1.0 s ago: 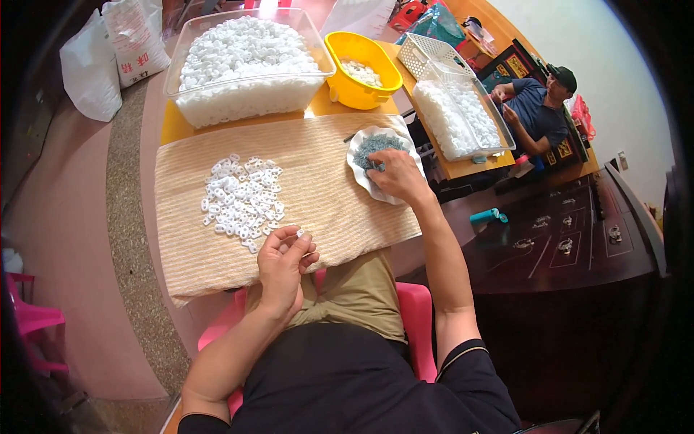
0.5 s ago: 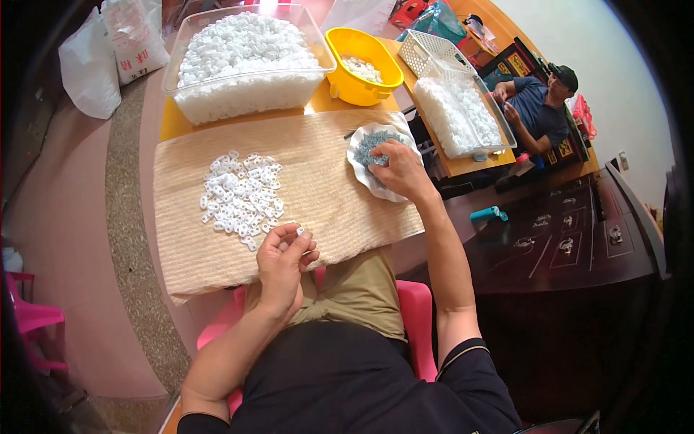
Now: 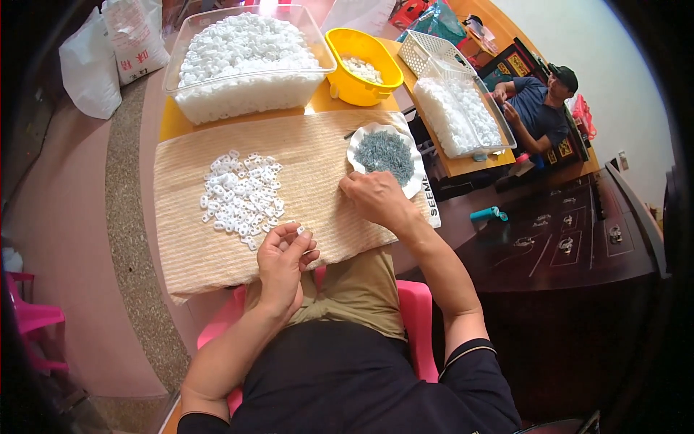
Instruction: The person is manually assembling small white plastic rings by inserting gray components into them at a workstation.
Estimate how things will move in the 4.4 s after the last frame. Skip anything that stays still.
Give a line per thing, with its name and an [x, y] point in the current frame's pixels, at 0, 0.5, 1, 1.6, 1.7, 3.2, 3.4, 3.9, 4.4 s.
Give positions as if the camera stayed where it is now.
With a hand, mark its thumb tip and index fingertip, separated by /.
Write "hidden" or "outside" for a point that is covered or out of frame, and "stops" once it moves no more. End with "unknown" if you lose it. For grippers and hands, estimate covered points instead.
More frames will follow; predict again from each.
tiny gray component: hidden [343, 194] [314, 227] [316, 230] [316, 230] hidden hidden [315, 226] [317, 225]
left hand: [307, 233]/[299, 226] [310, 234]/[304, 226] [308, 234]/[307, 226] [307, 236]/[307, 228] [307, 236]/[307, 228] [312, 238]/[314, 230] [311, 235]/[313, 228] [308, 232]/[309, 224] [307, 231]/[307, 224]
right hand: [356, 191]/[357, 189] [346, 196]/[345, 191] [321, 230]/[316, 228] [321, 230]/[318, 228] [321, 229]/[318, 228] [320, 232]/[318, 238] [320, 228]/[317, 233] [321, 227]/[313, 225] [323, 226]/[317, 222]

